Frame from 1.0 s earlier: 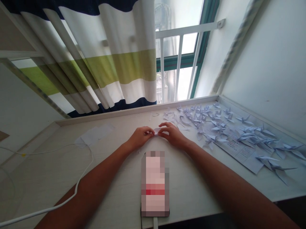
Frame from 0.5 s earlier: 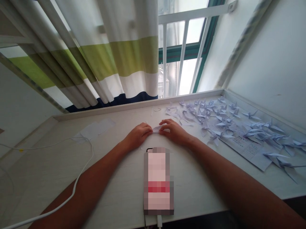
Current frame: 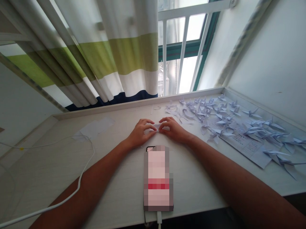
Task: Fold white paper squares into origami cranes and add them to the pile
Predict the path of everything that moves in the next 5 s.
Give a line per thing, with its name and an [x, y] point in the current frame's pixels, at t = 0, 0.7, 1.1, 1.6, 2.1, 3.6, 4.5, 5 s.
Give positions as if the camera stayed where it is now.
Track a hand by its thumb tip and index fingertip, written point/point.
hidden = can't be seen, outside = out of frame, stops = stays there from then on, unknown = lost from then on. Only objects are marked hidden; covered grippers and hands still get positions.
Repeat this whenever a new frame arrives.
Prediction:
left hand: [155, 132]/[156, 132] [154, 133]/[153, 134] [153, 132]/[152, 132] [154, 130]/[153, 127] [157, 128]/[154, 123] [159, 125]/[160, 126] [160, 127]/[162, 129] [163, 129]/[161, 132]
right hand: [160, 130]/[159, 131] [158, 132]/[158, 133] [158, 131]/[160, 131] [159, 129]/[159, 130] [157, 125]/[161, 120] [160, 123]/[156, 123] [157, 124]/[158, 126] [157, 122]/[159, 125]

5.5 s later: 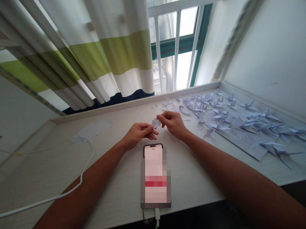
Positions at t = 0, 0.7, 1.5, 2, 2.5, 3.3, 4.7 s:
small folded white paper: [156, 123] [152, 127] [152, 130] stops
left hand: [155, 126]/[156, 130] [153, 127]/[151, 132] [153, 131]/[154, 129] [152, 132]/[153, 133] [152, 132]/[153, 134] [152, 131]/[151, 128] [152, 134]/[155, 134]
right hand: [156, 115]/[159, 119] [153, 123]/[152, 122] [153, 134]/[151, 135] [155, 134]/[153, 135] stops

